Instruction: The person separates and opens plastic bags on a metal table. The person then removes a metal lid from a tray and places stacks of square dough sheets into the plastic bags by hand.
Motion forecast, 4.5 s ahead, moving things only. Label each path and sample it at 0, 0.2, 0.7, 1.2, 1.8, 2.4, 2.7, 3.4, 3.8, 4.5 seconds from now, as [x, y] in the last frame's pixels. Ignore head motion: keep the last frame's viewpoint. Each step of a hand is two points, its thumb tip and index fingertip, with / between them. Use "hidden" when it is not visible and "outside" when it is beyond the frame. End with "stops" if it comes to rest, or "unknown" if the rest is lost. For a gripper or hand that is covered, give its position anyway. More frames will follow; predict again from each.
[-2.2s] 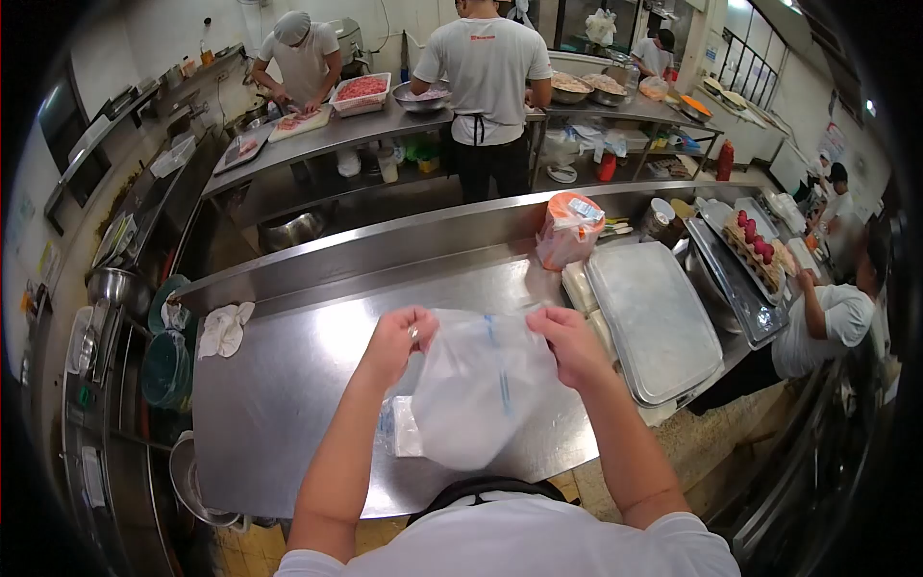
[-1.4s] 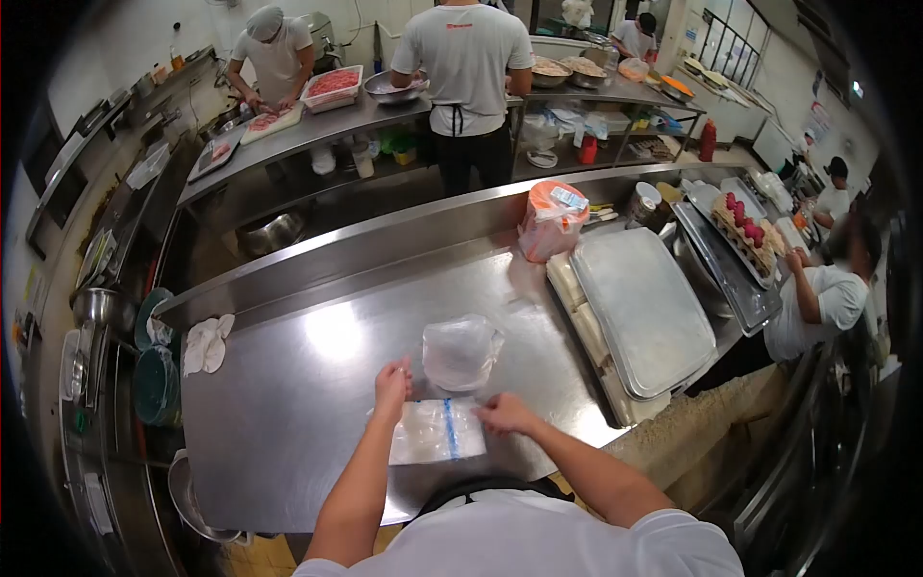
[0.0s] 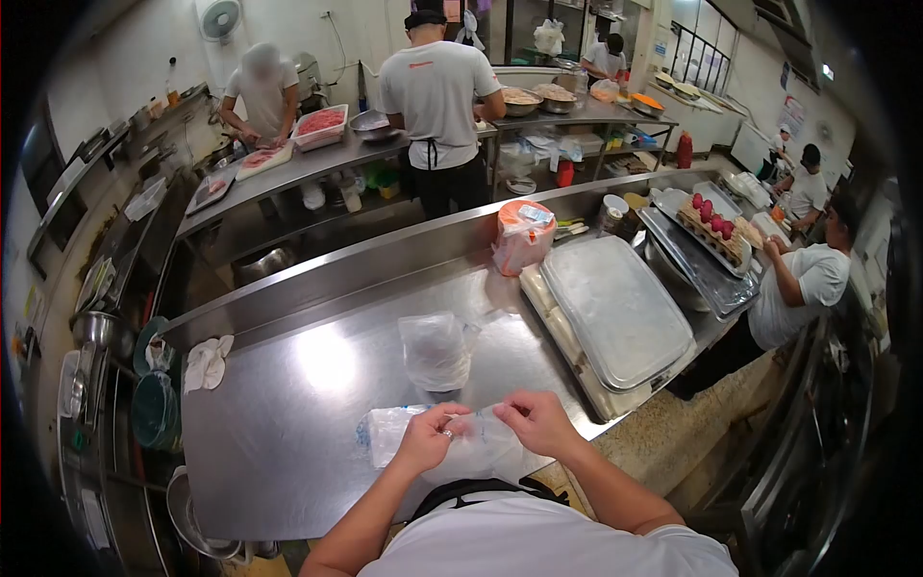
clear plastic bag: [479, 447] [474, 449] [436, 395] [419, 346] [429, 352] stops
clear plastic bag: hidden hidden hidden hidden hidden hidden hidden [450, 425] [453, 419] [461, 448]
left hand: [464, 425]/[472, 418] [453, 419]/[461, 423] [386, 356]/[397, 364] [395, 337]/[401, 336] [405, 365]/[407, 369] [401, 423]/[390, 408] [412, 439]/[394, 417] [405, 438]/[387, 417] [412, 440]/[396, 416] [448, 419]/[451, 425]
right hand: [501, 410]/[504, 412] [492, 413]/[491, 424] [490, 333]/[499, 348] [458, 321]/[467, 336] [459, 347]/[463, 360] [449, 420]/[461, 428] [453, 420]/[455, 423] [473, 415]/[482, 415] [493, 393]/[491, 394] [474, 421]/[482, 438]

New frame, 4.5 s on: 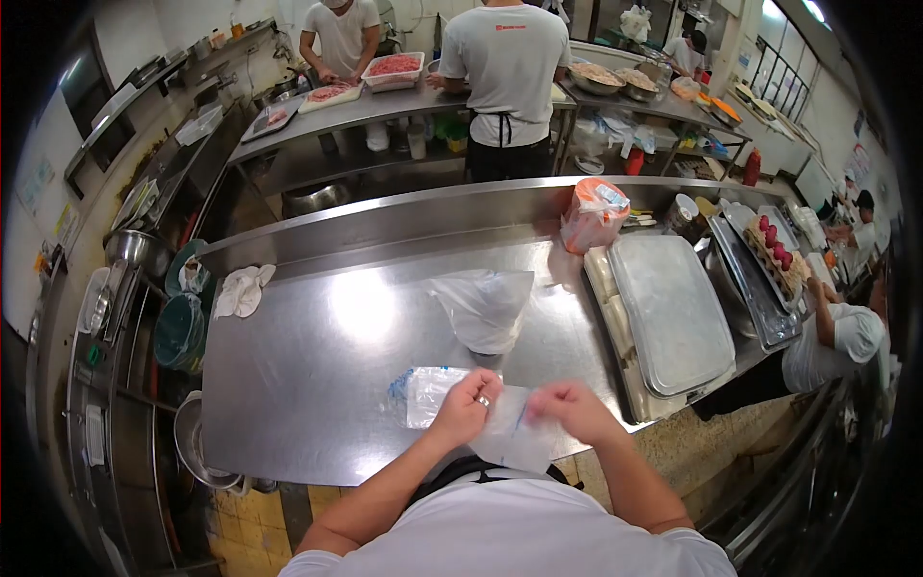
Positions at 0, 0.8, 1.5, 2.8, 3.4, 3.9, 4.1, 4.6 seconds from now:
clear plastic bag: [515, 428] [494, 311] [498, 310] [498, 310] hidden hidden hidden hidden
clear plastic bag: hidden hidden hidden [519, 423] [502, 352] [492, 314] stops
left hand: [498, 392]/[500, 399] [458, 306]/[464, 312] [442, 345]/[437, 337] [511, 381]/[518, 377] [451, 282]/[455, 291] [449, 332]/[452, 334] [443, 341]/[437, 340] unknown
right hand: [530, 400]/[532, 419] [515, 308]/[517, 311] [515, 355]/[516, 364] [547, 368]/[546, 374] [557, 269]/[554, 283] [525, 325]/[523, 332] [516, 371]/[523, 381] [525, 387]/[527, 390]

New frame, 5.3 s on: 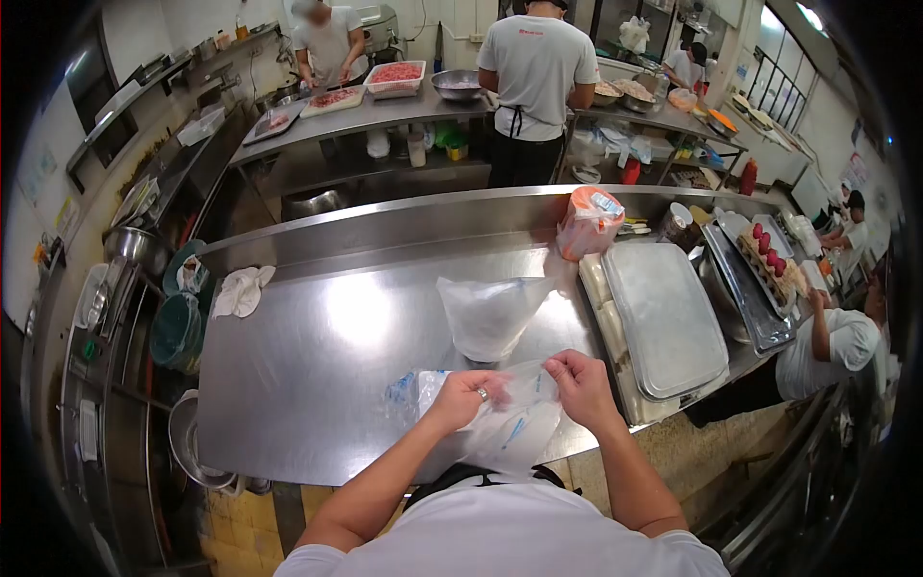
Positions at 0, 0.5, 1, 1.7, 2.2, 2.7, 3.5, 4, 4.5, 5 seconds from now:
clear plastic bag: [515, 418] [486, 392] [490, 315] [487, 316] [487, 316] [487, 316] [487, 316] hidden hidden hidden
clear plastic bag: hidden hidden hidden [491, 397] [517, 398] [517, 412] [545, 369] [474, 319] [482, 314] [482, 314]
left hand: [500, 384]/[510, 381] [463, 334]/[469, 337] [452, 316]/[457, 316] [457, 403]/[444, 379] [471, 409]/[457, 377] [503, 381]/[508, 382] [498, 389]/[508, 389] [449, 313]/[455, 319] [431, 344]/[440, 346] [457, 409]/[441, 380]
right hand: [545, 368]/[545, 376] [549, 333]/[546, 346] [513, 322]/[525, 318] [502, 406]/[503, 411] [549, 384]/[548, 387] [541, 371]/[538, 378] [561, 288]/[559, 303] [516, 301]/[518, 317] [509, 363]/[521, 380] [518, 390]/[518, 395]

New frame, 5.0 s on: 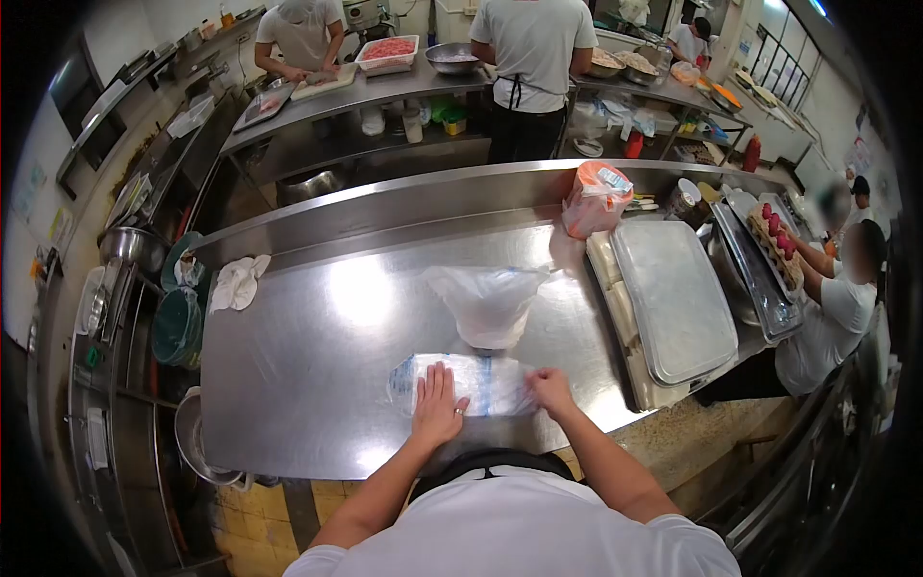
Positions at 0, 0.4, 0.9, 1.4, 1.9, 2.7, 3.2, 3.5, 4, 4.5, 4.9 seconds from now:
clear plastic bag: [506, 387] [546, 404] [588, 437] [570, 430] [517, 392] [482, 303] stops
clear plastic bag: hidden hidden hidden hidden hidden hidden hidden [495, 390] [534, 417] [524, 408] [516, 380]
left hand: [464, 399]/[446, 370] [516, 409]/[511, 366] [536, 413]/[536, 402] [530, 408]/[520, 402] [459, 356]/[462, 358] [456, 325]/[453, 327] [450, 372]/[440, 361] [467, 403]/[446, 371] [527, 410]/[520, 367] [501, 368]/[508, 368] [448, 347]/[455, 348]
right hand: [526, 377]/[526, 383] [554, 394]/[550, 396] [563, 393]/[557, 387] [567, 393]/[570, 397] [586, 344]/[584, 360] [518, 308]/[520, 321] [501, 391]/[508, 395] [509, 396]/[511, 402] [543, 398]/[545, 389] [537, 404]/[537, 418] [584, 310]/[585, 329]

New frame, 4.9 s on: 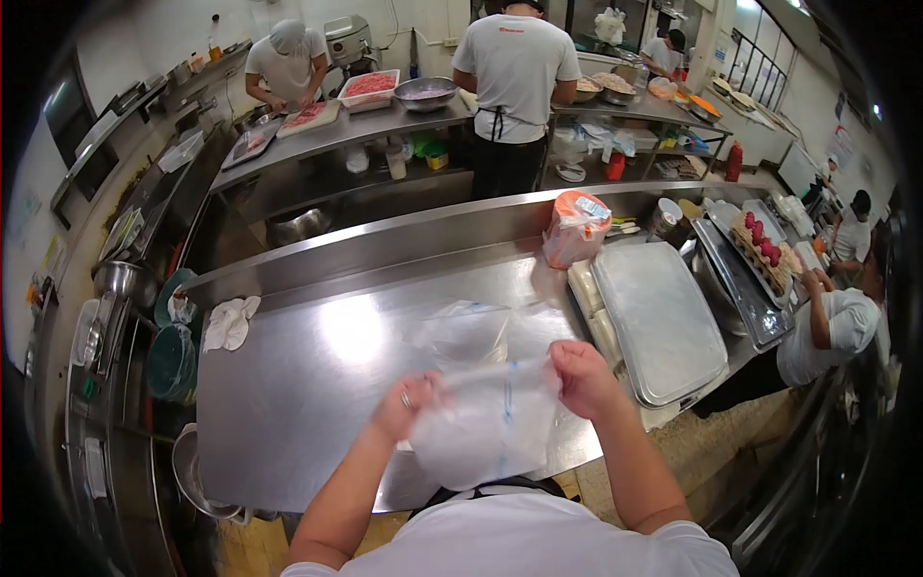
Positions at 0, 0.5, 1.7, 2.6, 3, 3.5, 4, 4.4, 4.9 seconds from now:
clear plastic bag: [486, 421] [470, 339] [469, 343] [469, 343] [469, 343] [469, 343] hidden hidden hidden
clear plastic bag: hidden hidden [495, 418] [488, 462] [471, 453] [479, 410] [466, 345] stops
left hand: [427, 389]/[434, 389] [433, 327]/[436, 336] [447, 438]/[429, 409] [470, 441]/[475, 434] [450, 422]/[457, 421] [443, 399]/[442, 384] [435, 332]/[446, 331] [426, 342]/[432, 342] [449, 437]/[434, 408]
right hand: [555, 348]/[558, 366] [503, 341]/[504, 340] [530, 402]/[532, 404] [516, 432]/[514, 439] [513, 436]/[518, 448] [531, 336]/[531, 350] [499, 339]/[503, 341] [501, 390]/[507, 397] [494, 422]/[500, 426]

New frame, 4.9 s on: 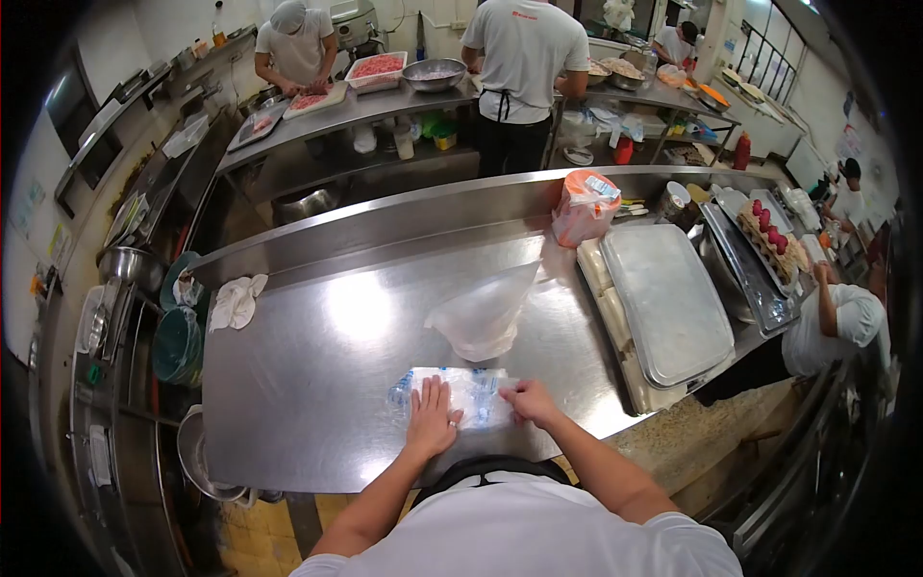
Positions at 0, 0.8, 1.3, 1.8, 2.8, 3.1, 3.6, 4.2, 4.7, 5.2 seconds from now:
clear plastic bag: [490, 397] [549, 422] [540, 406] [503, 330] [504, 302] [485, 297] [499, 310] stops
clear plastic bag: hidden hidden hidden hidden hidden hidden hidden [502, 394] [509, 400] [495, 419]
left hand: [458, 413]/[444, 383] [512, 397]/[515, 395] [484, 394]/[482, 407] [443, 310]/[443, 318] [453, 302]/[450, 310] [455, 306]/[447, 306] [455, 318]/[454, 321] [461, 405]/[441, 376] [476, 409]/[458, 374] [474, 377]/[482, 368]
right hand: [503, 397]/[510, 402] [559, 388]/[558, 394] [556, 355]/[558, 369] [529, 260]/[528, 276] [510, 315]/[512, 312] [514, 287]/[522, 292] [523, 317]/[519, 327] [514, 395]/[519, 401] [543, 383]/[542, 379] [534, 395]/[533, 408]

